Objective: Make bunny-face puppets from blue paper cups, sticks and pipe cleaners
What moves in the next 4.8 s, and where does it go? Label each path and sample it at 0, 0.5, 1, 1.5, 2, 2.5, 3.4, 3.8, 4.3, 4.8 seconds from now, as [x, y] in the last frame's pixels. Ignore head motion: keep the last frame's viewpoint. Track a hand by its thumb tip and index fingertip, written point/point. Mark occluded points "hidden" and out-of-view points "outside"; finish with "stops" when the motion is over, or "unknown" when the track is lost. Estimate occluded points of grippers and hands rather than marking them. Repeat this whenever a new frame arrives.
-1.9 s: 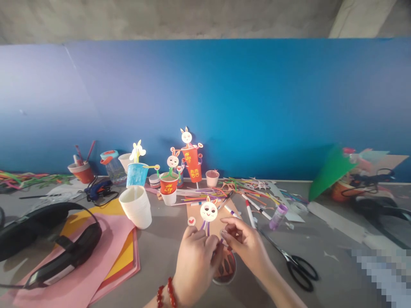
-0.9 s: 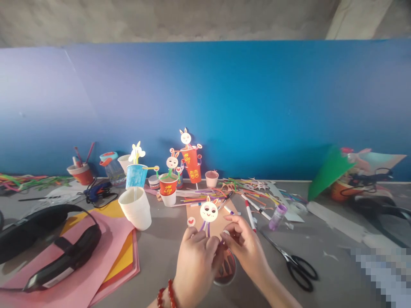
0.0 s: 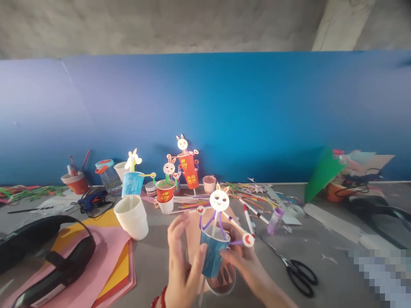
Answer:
blue cup bunny puppet with purple arms: [214, 243] [215, 242] [210, 240] [210, 243] [206, 243] [209, 246] [208, 251] stops
left hand: [199, 243]/[190, 220] [217, 244]/[217, 229] [214, 242]/[211, 224] [206, 239]/[207, 224] [200, 237]/[201, 223] [203, 239]/[205, 226] [208, 254]/[213, 234] [205, 245]/[215, 238] [206, 263]/[214, 228] [205, 251]/[214, 234]
right hand: [222, 250]/[216, 229] [222, 246]/[218, 222] [221, 244]/[219, 233] [221, 243]/[218, 231] [228, 234]/[226, 234] [228, 235]/[225, 239] [227, 246]/[227, 251] [228, 247]/[228, 253] [225, 253]/[225, 256] [227, 255]/[226, 259]

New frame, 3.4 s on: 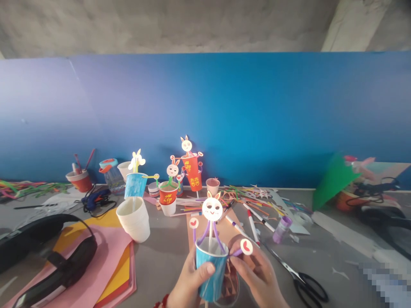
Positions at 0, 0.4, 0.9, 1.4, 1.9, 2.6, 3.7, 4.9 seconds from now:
blue cup bunny puppet with purple arms: [211, 259] [210, 258] [211, 262] [210, 261] [209, 261] [212, 266] [214, 267] [217, 273]
left hand: [211, 263]/[217, 241] [209, 253]/[219, 245] [209, 273]/[217, 235] [209, 260]/[217, 241] [208, 260]/[217, 239] [212, 269]/[225, 254] [215, 275]/[226, 254] [218, 290]/[227, 252]
right hand: [232, 256]/[231, 260] [233, 257]/[233, 264] [230, 263]/[230, 266] [232, 266]/[231, 270] [232, 265]/[230, 271] [231, 269]/[229, 266] [231, 263]/[232, 268] [233, 272]/[235, 274]

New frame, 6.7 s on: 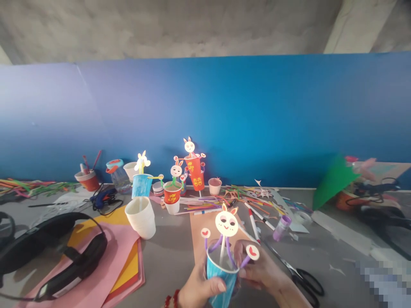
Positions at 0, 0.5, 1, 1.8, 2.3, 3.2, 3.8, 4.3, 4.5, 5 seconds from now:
blue cup bunny puppet with purple arms: [222, 270] [220, 267] [221, 265] [222, 264] [220, 262] [218, 256] [220, 255] [224, 263] [222, 260] [215, 248]
right hand: [239, 274]/[238, 266] [235, 269]/[234, 260] [235, 268]/[233, 259] [238, 265]/[240, 264] [236, 264]/[238, 260] [238, 255]/[231, 243] [235, 254]/[235, 252] [238, 265]/[240, 261] [237, 260]/[238, 257] [239, 238]/[233, 241]

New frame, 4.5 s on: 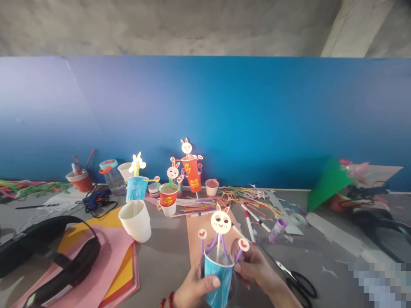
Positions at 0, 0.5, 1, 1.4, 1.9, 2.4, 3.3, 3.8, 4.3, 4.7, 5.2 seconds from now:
blue cup bunny puppet with purple arms: [219, 266] [212, 254] [211, 253] [211, 251] [211, 251] [211, 254] [217, 260] [218, 262] [218, 265] [213, 253] [202, 237]
left hand: [218, 281]/[223, 241] [213, 263]/[213, 241] [211, 263]/[213, 239] [208, 257]/[210, 235] [212, 261]/[212, 235] [213, 264]/[210, 236] [215, 273]/[224, 246] [216, 275]/[225, 245] [218, 282]/[226, 247] [214, 267]/[214, 238] [203, 244]/[204, 232]
right hand: [234, 267]/[235, 262] [236, 244]/[230, 246] [225, 255]/[222, 248] [224, 256]/[222, 250] [225, 255]/[222, 249] [233, 248]/[233, 247] [232, 264]/[233, 263] [236, 263]/[235, 264] [239, 265]/[233, 258] [231, 252]/[226, 241] [213, 268]/[216, 266]

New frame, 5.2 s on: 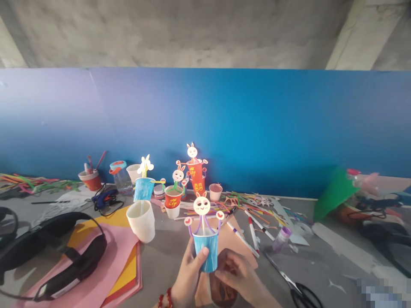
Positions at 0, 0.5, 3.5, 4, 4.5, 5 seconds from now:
blue cup bunny puppet with purple arms: [205, 240] [208, 237] hidden hidden hidden [173, 183]
left hand: [206, 246]/[207, 235] [209, 252]/[209, 234] [198, 237]/[198, 236] stops

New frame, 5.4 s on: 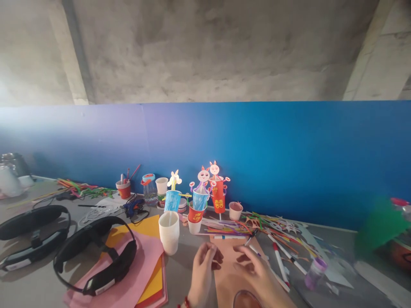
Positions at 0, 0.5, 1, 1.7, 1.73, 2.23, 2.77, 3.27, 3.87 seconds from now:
blue cup bunny puppet with yellow arms: [173, 196] [174, 196] [162, 193] [164, 201] [164, 201] [167, 206] [167, 205] [166, 200] [215, 242]
left hand: [216, 245]/[216, 256] [180, 200]/[165, 187] [163, 197]/[158, 190] [163, 204]/[162, 197] [163, 205]/[162, 198] [165, 210]/[167, 201] [165, 211]/[166, 200] [165, 207]/[165, 194] [210, 249]/[211, 225]
right hand: [236, 261]/[233, 250] [258, 279]/[253, 269] [260, 280]/[254, 271] [261, 277]/[255, 272] [261, 277]/[255, 272] [261, 279]/[256, 272] [261, 278]/[256, 272] [233, 260]/[229, 249] [250, 256]/[246, 232]

